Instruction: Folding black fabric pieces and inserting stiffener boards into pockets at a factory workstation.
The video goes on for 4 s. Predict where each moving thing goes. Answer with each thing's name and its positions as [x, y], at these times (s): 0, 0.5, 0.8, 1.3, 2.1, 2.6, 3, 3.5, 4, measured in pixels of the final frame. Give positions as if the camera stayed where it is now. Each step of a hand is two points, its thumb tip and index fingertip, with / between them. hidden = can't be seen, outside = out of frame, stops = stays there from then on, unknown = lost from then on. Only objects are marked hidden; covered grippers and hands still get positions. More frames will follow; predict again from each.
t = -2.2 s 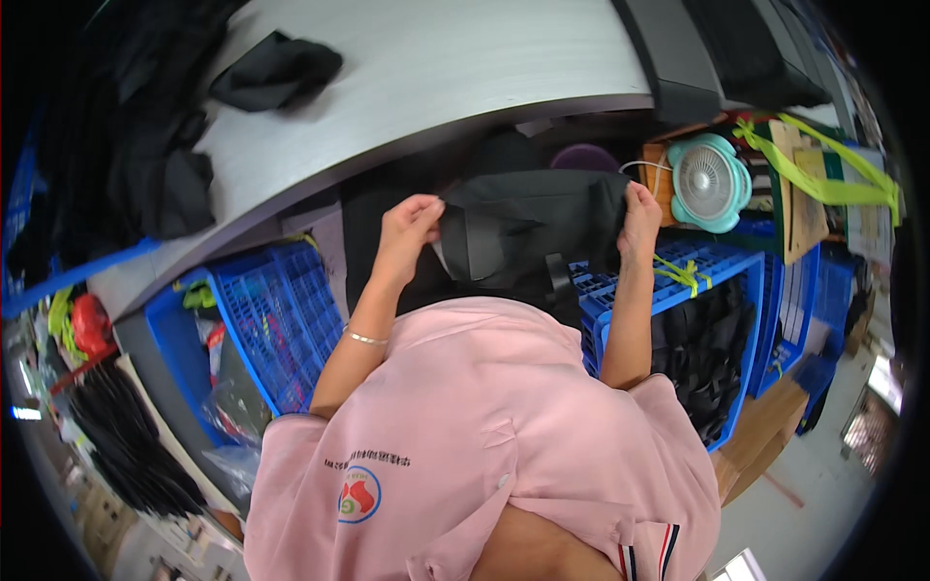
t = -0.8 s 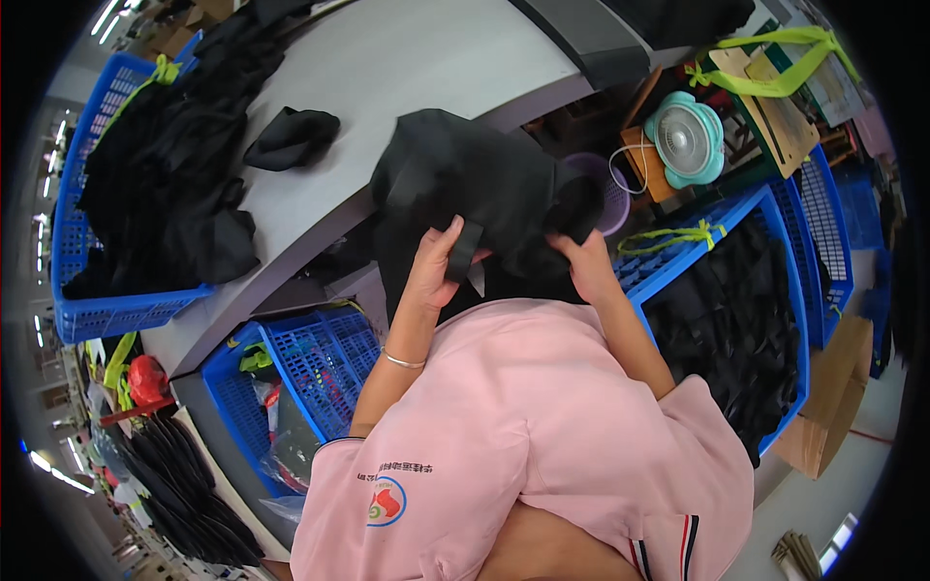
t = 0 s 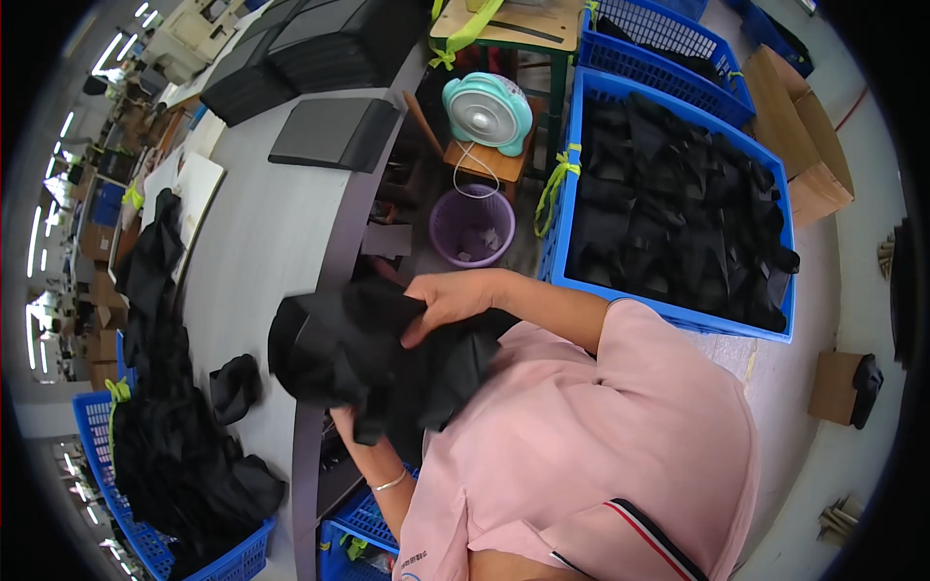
black fabric pocket with strap loop: [375, 356] [526, 167] [605, 127] hidden hidden hidden hidden hidden hidden
black fabric pocket with strap loop: [234, 388] [234, 388] [234, 388] [234, 388] [324, 354] [338, 326] [342, 352] [327, 384] [319, 396]
left hand: [339, 372]/[338, 349] [355, 347]/[370, 318] [369, 340]/[377, 322] [240, 413]/[245, 420] [323, 365]/[321, 340] [380, 387]/[370, 340] [328, 311]/[325, 292] [324, 365]/[317, 343] [319, 375]/[314, 355]
right hand: [404, 346]/[392, 341] [545, 173]/[542, 162] [669, 95]/[670, 91] [436, 254]/[430, 252] [305, 310]/[317, 320] [357, 348]/[358, 348] [368, 362]/[372, 367] [334, 301]/[341, 308] [297, 305]/[295, 318]

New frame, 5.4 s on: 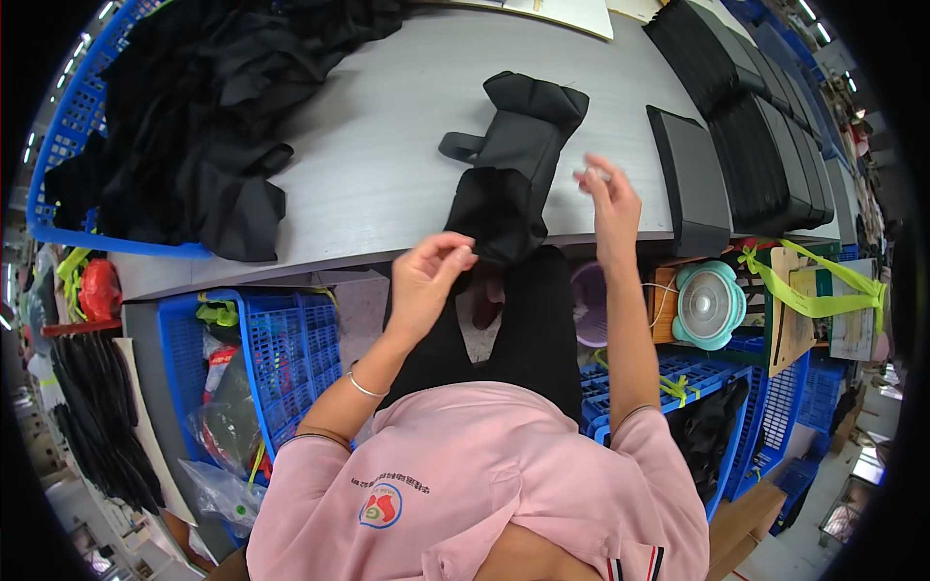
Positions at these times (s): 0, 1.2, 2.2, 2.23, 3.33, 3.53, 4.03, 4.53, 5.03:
black fabric pocket with strap loop: [513, 163] [500, 143] [521, 162] [521, 162] [521, 162] [521, 162] [521, 162] [521, 160] [529, 180]
gray stiffener board with black edging: [690, 177] [690, 177] [690, 177] [694, 178] [468, 281] [467, 282] [518, 299] [541, 301] hidden
left hand: [465, 251]/[467, 232] [441, 202]/[423, 168] [470, 211]/[465, 179] [472, 213]/[461, 181] [485, 303]/[509, 257] [484, 304]/[509, 269] [526, 312]/[531, 286] [475, 233]/[482, 206] [524, 268]/[577, 227]
right hand: [595, 169]/[589, 159] [558, 203]/[559, 187] [664, 195]/[683, 184] [670, 196]/[689, 186] [539, 339]/[543, 338] [532, 337]/[538, 340] [535, 355]/[533, 332] [560, 346]/[566, 317] [545, 306]/[552, 266]

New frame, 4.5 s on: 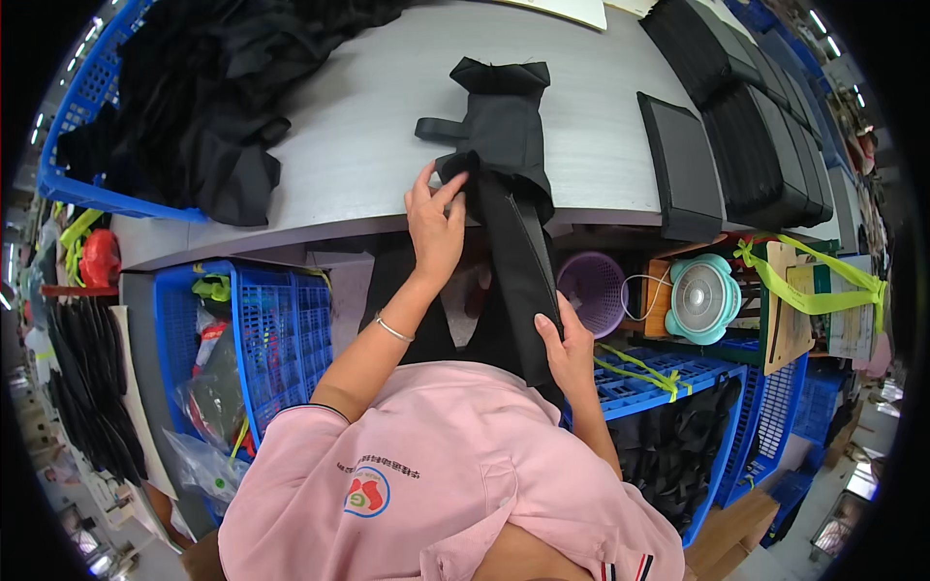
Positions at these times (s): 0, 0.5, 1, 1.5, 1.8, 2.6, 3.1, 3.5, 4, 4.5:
black fabric pocket with strap loop: [503, 134] [506, 146] [536, 188] [549, 183] [540, 183] [550, 171] [508, 150] [544, 146] [526, 173] [486, 246]
left hand: [458, 204]/[464, 177] [499, 231]/[550, 187] [493, 277]/[500, 220] [509, 270]/[523, 218] [507, 274]/[531, 224] [485, 250]/[484, 205] [464, 225]/[478, 235] [495, 250]/[507, 250] [511, 273]/[520, 269] [471, 246]/[475, 238]
right hand: [540, 318]/[548, 290] [524, 276]/[531, 235] [553, 228]/[541, 209] [570, 220]/[553, 203] [569, 226]/[551, 212] [539, 211]/[537, 196] [491, 223]/[504, 198] [482, 237]/[483, 216] [477, 245]/[491, 236] [482, 337]/[476, 324]

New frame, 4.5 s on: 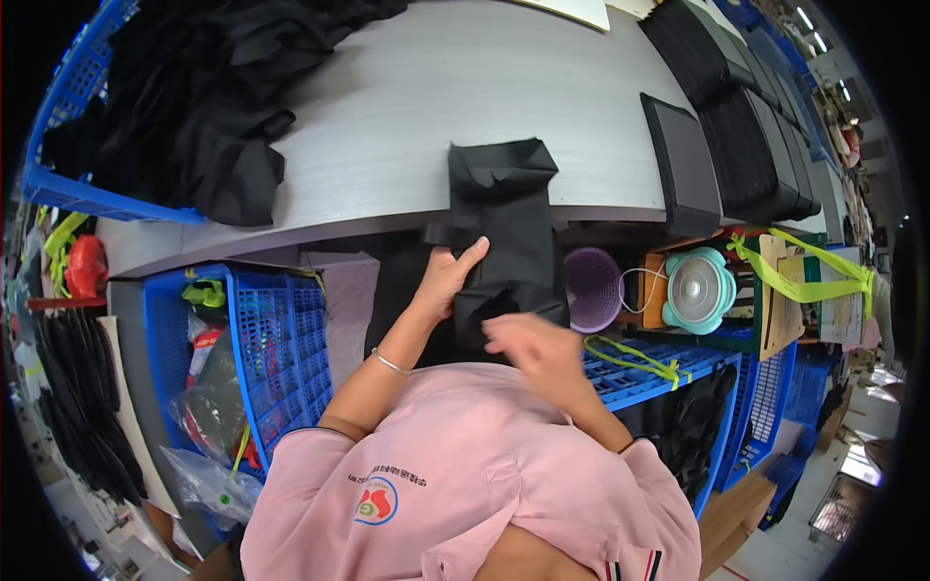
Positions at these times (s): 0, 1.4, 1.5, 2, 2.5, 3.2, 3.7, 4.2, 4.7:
black fabric pocket with strap loop: [506, 244] [510, 274] [513, 275] [517, 272] [506, 274] [509, 275] [502, 247] [522, 258] [553, 254]
left hand: [491, 245]/[492, 236] [469, 244]/[480, 246] [463, 238]/[481, 242] [463, 236]/[495, 241] [506, 274]/[500, 252] [493, 270]/[499, 257] [486, 243]/[486, 232] [490, 267]/[495, 267] [519, 288]/[523, 271]
right hand: [510, 336]/[502, 323] [525, 277]/[531, 269] [532, 271]/[537, 261] [537, 266]/[535, 251] [526, 273]/[537, 258] [547, 254]/[548, 243] [533, 275]/[525, 273] [543, 306]/[535, 306] [566, 325]/[574, 302]

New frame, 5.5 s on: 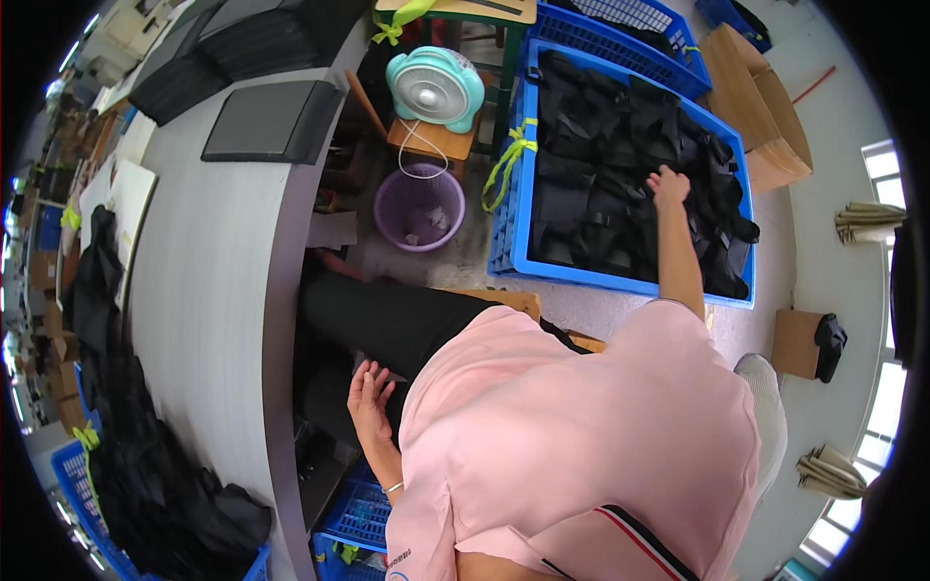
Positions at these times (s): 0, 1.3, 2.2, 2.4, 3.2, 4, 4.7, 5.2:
black fabric pocket with strap loop: hidden [157, 458] [371, 261] [352, 298] [346, 330] [282, 288] [275, 386] [328, 382]
left hand: [368, 373]/[368, 362] [169, 455]/[160, 454] [353, 349]/[319, 339] [287, 324]/[278, 322] [277, 343]/[275, 342] [299, 340]/[307, 334] [216, 387]/[227, 379] [256, 392]/[269, 371]
right hand: [657, 164]/[672, 168] [363, 363]/[353, 366] [272, 239]/[265, 231] [266, 272]/[262, 266] [274, 324]/[262, 307] [246, 288]/[241, 282] [314, 335]/[306, 315] [275, 347]/[278, 348]

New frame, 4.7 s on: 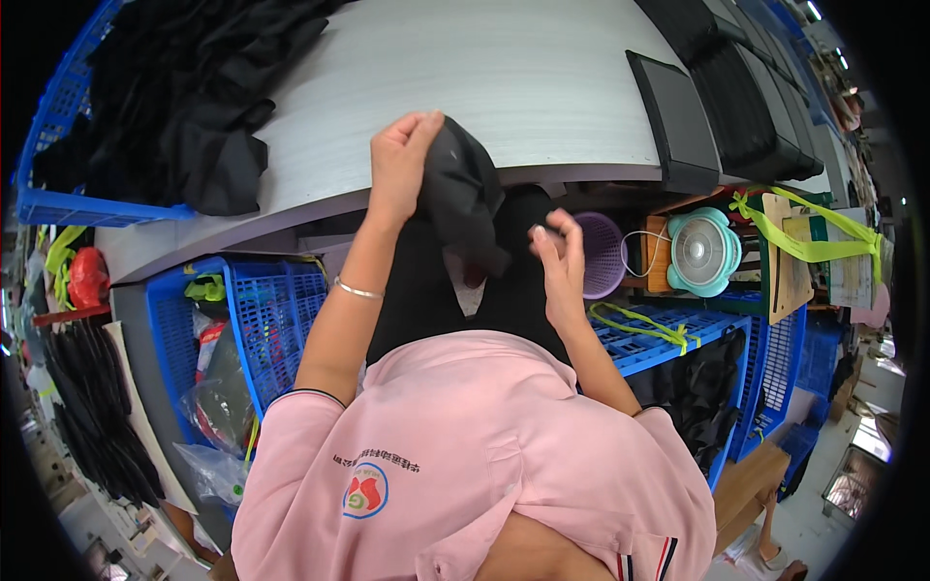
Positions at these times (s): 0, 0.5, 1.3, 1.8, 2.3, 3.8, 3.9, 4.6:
black fabric pocket with strap loop: [462, 196] [504, 266] [483, 179] [425, 164] [453, 202] [482, 339] [490, 338] [491, 258]
left hand: [434, 115]/[443, 127] [446, 172]/[476, 185] [484, 231]/[495, 214] [419, 193]/[417, 175] [449, 237]/[450, 206] [523, 349]/[538, 316] [522, 336]/[536, 304] unknown
right hand: [536, 232]/[540, 211] [531, 199]/[523, 199] [505, 247]/[501, 231] [440, 306]/[450, 297] [441, 296]/[433, 289] [598, 324]/[585, 295] [628, 278]/[609, 250] [575, 215]/[589, 194]

